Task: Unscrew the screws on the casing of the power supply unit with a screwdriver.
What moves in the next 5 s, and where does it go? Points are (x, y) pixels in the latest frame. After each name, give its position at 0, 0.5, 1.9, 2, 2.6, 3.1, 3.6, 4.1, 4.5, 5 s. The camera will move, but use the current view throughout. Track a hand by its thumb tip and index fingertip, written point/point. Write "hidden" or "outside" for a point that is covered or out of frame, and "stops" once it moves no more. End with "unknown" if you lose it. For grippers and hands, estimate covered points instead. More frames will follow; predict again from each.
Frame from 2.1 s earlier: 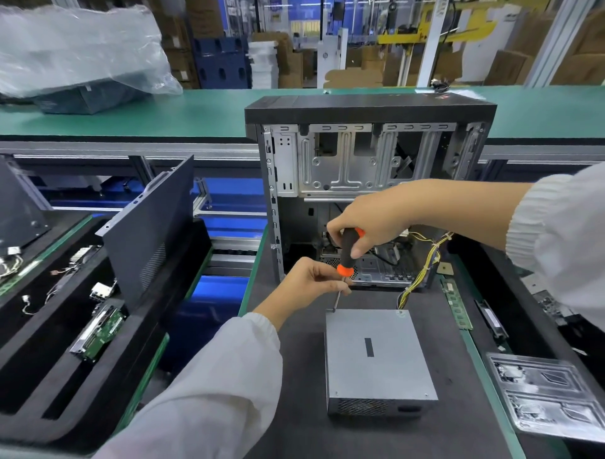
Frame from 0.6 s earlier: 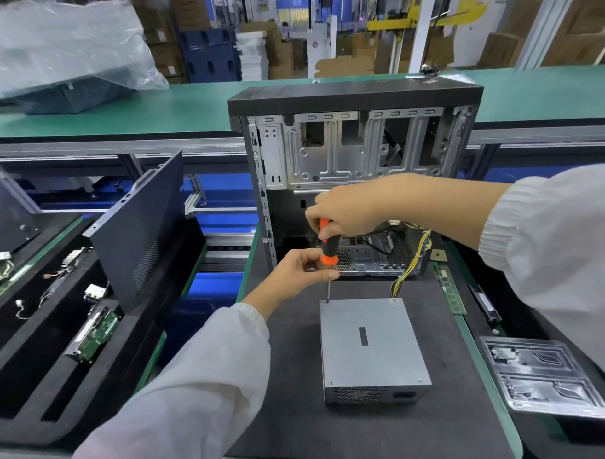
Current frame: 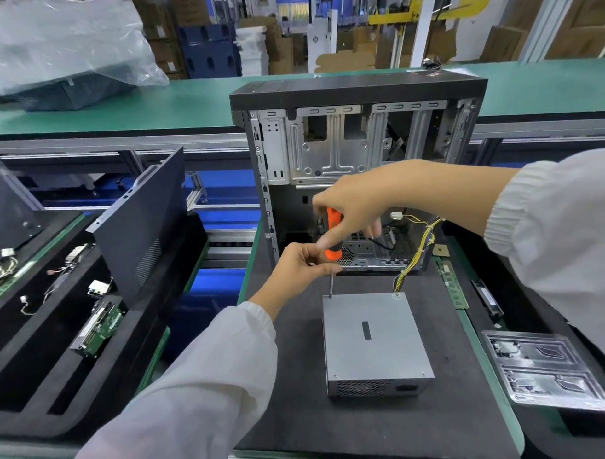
orange and black screwdriver: (334, 245) (338, 243) (336, 243) (337, 244) (330, 244) (330, 247) (339, 240) (339, 235) (351, 232) (340, 241)
left hand: (338, 268)/(333, 266) (334, 263)/(342, 256) (334, 259)/(340, 259) (337, 264)/(338, 264) (337, 265)/(339, 258) (336, 272)/(335, 266) (333, 295)/(335, 290) (333, 292)/(332, 290) (334, 287)/(336, 283) (331, 302)/(333, 294)
right hand: (315, 245)/(327, 222) (347, 223)/(325, 225) (340, 235)/(323, 222) (321, 243)/(337, 222) (311, 246)/(327, 224) (316, 252)/(315, 221) (352, 225)/(332, 225) (351, 221)/(330, 222) (351, 225)/(341, 216) (338, 232)/(331, 224)

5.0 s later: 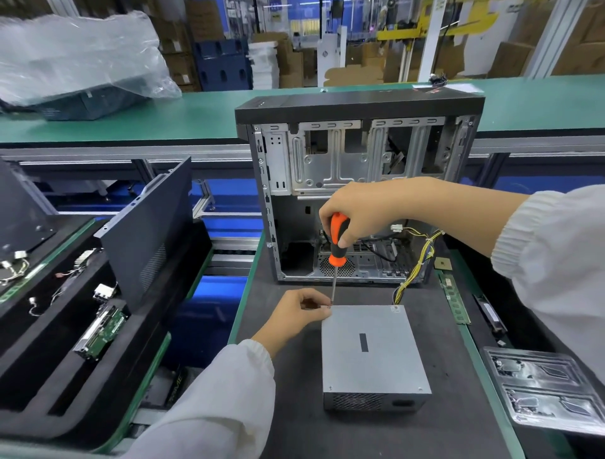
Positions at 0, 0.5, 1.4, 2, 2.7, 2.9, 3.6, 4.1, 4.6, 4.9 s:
orange and black screwdriver: (337, 252) (333, 254) (335, 255) (333, 257) (339, 256) (336, 254) (327, 258) (332, 254) (344, 252) (358, 254)
left hand: (330, 312)/(331, 305) (330, 313)/(328, 306) (329, 311)/(330, 306) (331, 308)/(336, 304) (335, 306)/(336, 303) (335, 306)/(335, 303) (337, 306)/(337, 304) (334, 305)/(333, 301) (338, 299)/(332, 293) (329, 297)/(346, 285)
right hand: (336, 244)/(329, 235) (332, 245)/(324, 237) (303, 229)/(339, 232) (331, 249)/(329, 236) (307, 232)/(351, 232) (336, 238)/(334, 231) (299, 260)/(317, 238) (342, 232)/(323, 243) (350, 239)/(333, 241) (361, 242)/(349, 239)

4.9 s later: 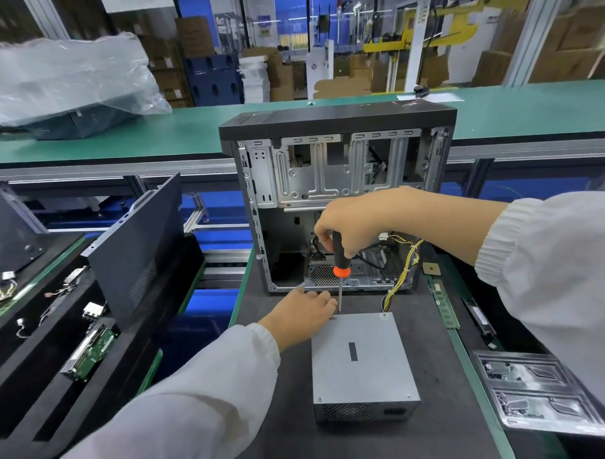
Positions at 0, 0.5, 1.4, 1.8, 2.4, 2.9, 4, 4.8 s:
orange and black screwdriver: (341, 264) (374, 265) (402, 267) (402, 269) (397, 267) stops
left hand: (318, 307)/(334, 294) (336, 280)/(327, 296) (365, 309)/(386, 309) (367, 310)/(387, 311) (367, 312)/(386, 310) (371, 312)/(387, 311) (397, 285)/(401, 282) (400, 278)/(396, 282)
right hand: (345, 252)/(332, 250) (365, 252)/(369, 246) (389, 253)/(400, 242) (388, 254)/(398, 242) (380, 241)/(407, 239) (382, 248)/(403, 235) (392, 263)/(377, 241) (404, 254)/(379, 233)

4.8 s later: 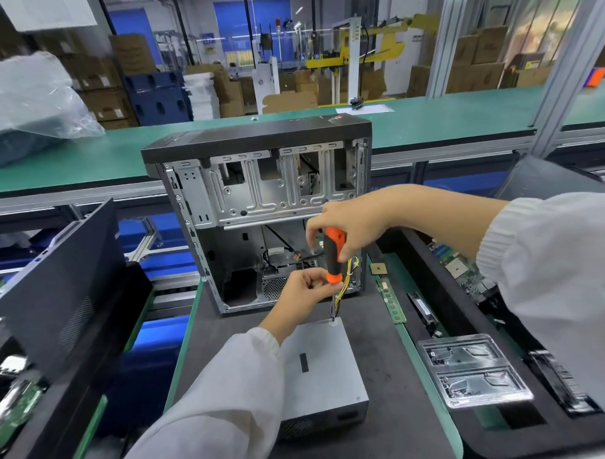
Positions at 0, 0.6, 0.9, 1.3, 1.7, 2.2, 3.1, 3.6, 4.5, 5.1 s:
orange and black screwdriver: (334, 269) (337, 269) (338, 267) (338, 267) (339, 267) (339, 266) (337, 267) (331, 267) (323, 259) (326, 287)
left hand: (341, 282)/(339, 287) (343, 283)/(341, 290) (344, 282)/(344, 281) (345, 282)/(342, 287) (346, 282)/(342, 287) (345, 282)/(342, 288) (343, 283)/(338, 283) (344, 284)/(340, 282) (325, 313)/(319, 325) (303, 349)/(320, 355)
right hand: (337, 260)/(314, 242) (309, 257)/(347, 240) (334, 261)/(314, 240) (339, 254)/(321, 239) (343, 254)/(324, 240) (321, 262)/(331, 233) (313, 239)/(350, 232) (325, 258)/(315, 242) (320, 236)/(322, 227) (318, 260)/(337, 256)

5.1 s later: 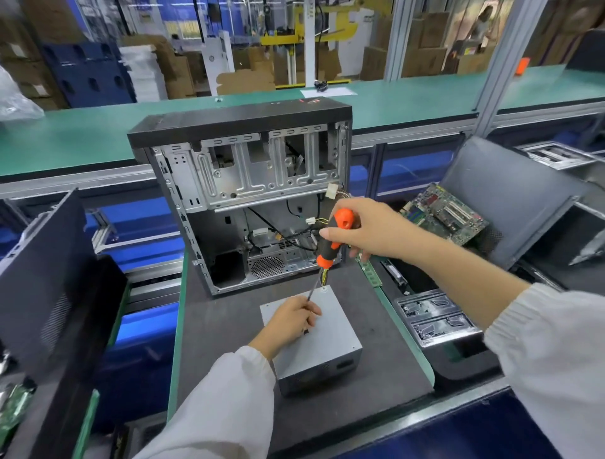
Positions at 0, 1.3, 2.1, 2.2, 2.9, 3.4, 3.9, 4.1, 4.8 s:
orange and black screwdriver: (327, 254) (374, 295) (373, 297) (373, 297) (359, 303) (377, 303) (370, 301) stops
left hand: (300, 315)/(317, 317) (347, 342)/(340, 335) (353, 343)/(340, 335) (353, 343)/(340, 336) (363, 327)/(369, 320) (374, 320)/(374, 318) (371, 317)/(379, 317) (369, 315)/(374, 320) (377, 313)/(378, 314)
right hand: (320, 230)/(334, 227) (359, 260)/(386, 270) (360, 263)/(384, 272) (359, 261)/(384, 270) (339, 292)/(365, 279) (384, 303)/(361, 284) (367, 305)/(342, 275) (348, 279)/(367, 261) (342, 286)/(378, 261)

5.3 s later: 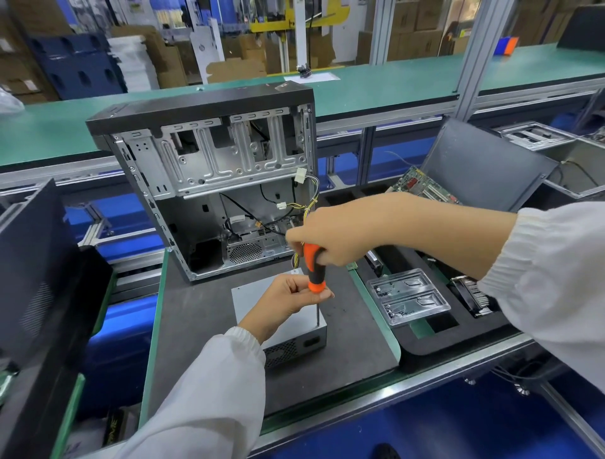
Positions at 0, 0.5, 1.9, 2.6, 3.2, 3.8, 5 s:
orange and black screwdriver: (317, 277) (317, 276) (320, 276) (318, 276) (315, 261) (273, 276) (239, 306)
left hand: (331, 293)/(333, 295) (334, 290)/(335, 291) (332, 293)/(330, 296) (333, 293)/(331, 295) (324, 323)/(318, 317) (226, 308)/(239, 314) (250, 343)/(233, 359)
right hand: (313, 258)/(304, 247) (316, 281)/(289, 245) (298, 256)/(327, 241) (304, 275)/(318, 244) (301, 246)/(321, 233) (263, 258)/(286, 244) (225, 291)/(250, 274)

